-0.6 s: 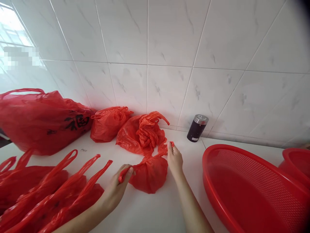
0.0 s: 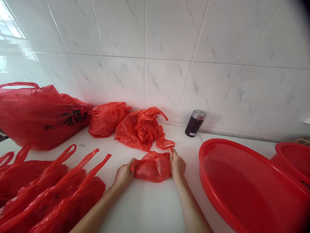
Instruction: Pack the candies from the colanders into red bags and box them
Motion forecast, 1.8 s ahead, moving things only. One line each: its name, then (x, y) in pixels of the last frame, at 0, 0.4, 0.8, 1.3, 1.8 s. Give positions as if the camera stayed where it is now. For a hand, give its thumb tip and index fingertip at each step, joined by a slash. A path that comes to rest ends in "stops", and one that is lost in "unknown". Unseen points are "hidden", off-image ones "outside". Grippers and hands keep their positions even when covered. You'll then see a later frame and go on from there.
small filled red plastic bag: (153, 167) (154, 173) (152, 171) (151, 171) (159, 172)
left hand: (136, 163)/(137, 166) (142, 161)/(144, 166) (133, 171)/(139, 164) (132, 169)/(133, 176) (153, 165)/(155, 164)
right hand: (171, 153)/(169, 150) (169, 153)/(165, 152) (172, 152)/(170, 153) (175, 151)/(173, 154) (179, 149)/(174, 153)

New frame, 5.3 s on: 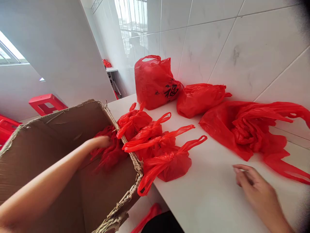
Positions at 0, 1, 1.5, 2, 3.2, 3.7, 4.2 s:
small filled red plastic bag: (172, 164) (94, 150) (108, 158) (117, 162) hidden hidden hidden
small filled red plastic bag: (157, 147) (157, 147) (157, 147) (157, 147) (96, 168) (106, 170) (118, 173)
left hand: (121, 144)/(118, 144) (93, 124)/(101, 131) unknown
right hand: (247, 173)/(244, 172) (219, 178)/(215, 178) stops

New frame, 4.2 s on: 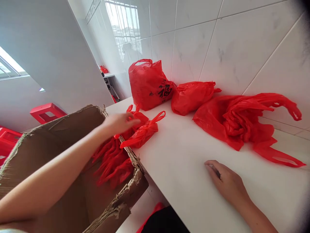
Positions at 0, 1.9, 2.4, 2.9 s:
small filled red plastic bag: (144, 134) hidden (121, 168) hidden
right hand: (208, 167)/(206, 168) (137, 188)/(131, 163) (130, 185)/(130, 164) (129, 185)/(128, 163)

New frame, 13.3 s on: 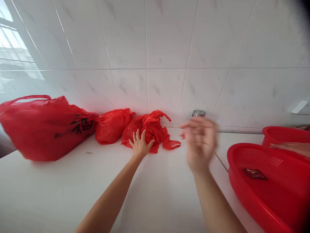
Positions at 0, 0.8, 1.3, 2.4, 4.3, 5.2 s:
thin untied red plastic bag: hidden (175, 107) (166, 146) (162, 142) (175, 175) (177, 191)
left hand: (152, 139)/(144, 129) (151, 141)/(151, 134) (161, 136)/(164, 133) (141, 128)/(143, 129) (158, 147)/(163, 140) unknown
right hand: (177, 131)/(176, 125) (188, 116)/(184, 116) (185, 158)/(179, 156) (201, 161)/(189, 156) (209, 182)/(199, 175) (222, 171)/(218, 151)

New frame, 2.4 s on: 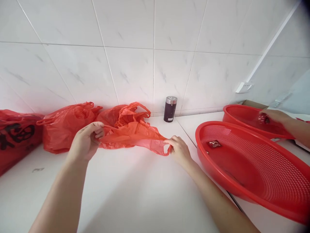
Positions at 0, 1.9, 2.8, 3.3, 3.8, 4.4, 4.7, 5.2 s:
thin untied red plastic bag: (135, 137) (150, 169) (154, 183) (156, 191) (157, 204) (154, 185) (159, 185) (156, 195)
handful of red wrapped candies: hidden hidden (184, 145) (178, 141) (174, 136) (152, 178) (159, 180) (159, 180)
single red wrapped candy: hidden hidden (212, 150) (212, 150) (212, 150) (212, 150) (208, 148) (199, 145)
left hand: (105, 126)/(107, 128) (129, 144)/(135, 135) unknown
right hand: (175, 147)/(164, 144) (178, 170)/(170, 165) (192, 151)/(189, 133) (188, 134)/(188, 127) (173, 141)/(165, 135) (157, 182)/(151, 165) (167, 163)/(159, 156) unknown

